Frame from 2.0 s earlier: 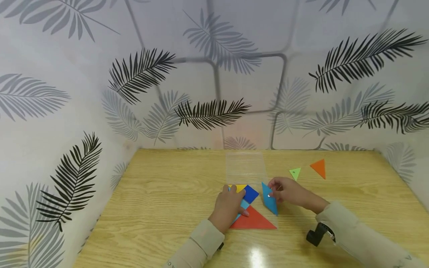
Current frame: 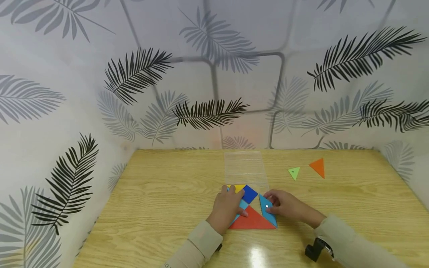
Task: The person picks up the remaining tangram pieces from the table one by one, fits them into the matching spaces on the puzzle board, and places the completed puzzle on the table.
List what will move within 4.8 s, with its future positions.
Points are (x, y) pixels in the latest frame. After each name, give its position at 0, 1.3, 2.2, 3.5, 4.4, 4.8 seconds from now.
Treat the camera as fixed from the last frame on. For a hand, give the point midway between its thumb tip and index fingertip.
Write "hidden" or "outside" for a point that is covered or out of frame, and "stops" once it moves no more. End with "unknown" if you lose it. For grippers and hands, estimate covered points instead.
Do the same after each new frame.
small green triangle tangram piece: (294, 173) (294, 173) (294, 173) (295, 172) (275, 183) (269, 191)
right hand: (262, 199) (260, 196) (271, 181) (290, 173) (274, 181) (267, 185)

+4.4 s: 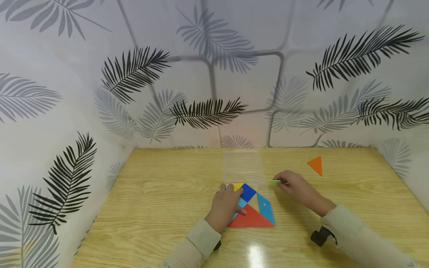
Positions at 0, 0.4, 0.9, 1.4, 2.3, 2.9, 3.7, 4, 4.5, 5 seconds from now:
small green triangle tangram piece: (273, 182) (267, 190) (266, 205) (261, 207) stops
right hand: (272, 179) (265, 184) (262, 192) (254, 192) (252, 194) (252, 198) (254, 198) (255, 198) (267, 185) (305, 165)

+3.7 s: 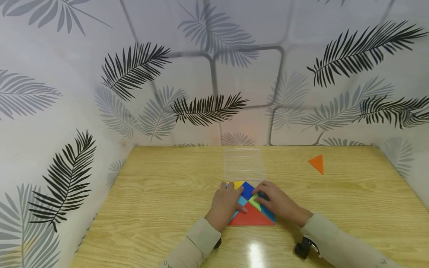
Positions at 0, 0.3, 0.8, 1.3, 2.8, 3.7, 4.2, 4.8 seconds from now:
orange triangle tangram piece: (318, 163) (318, 163) (318, 163) (316, 162) (305, 164) (278, 175) (268, 180) (268, 181)
right hand: (252, 192) (252, 192) (265, 180) (304, 162) (302, 161) (277, 172) (269, 176) (268, 170)

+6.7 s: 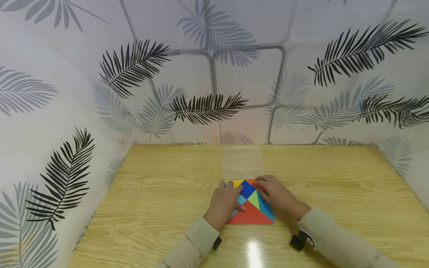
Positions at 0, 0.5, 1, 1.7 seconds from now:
left hand: (243, 193) (243, 192) (247, 198) (248, 206)
right hand: (253, 183) (252, 187) (252, 191) (252, 196)

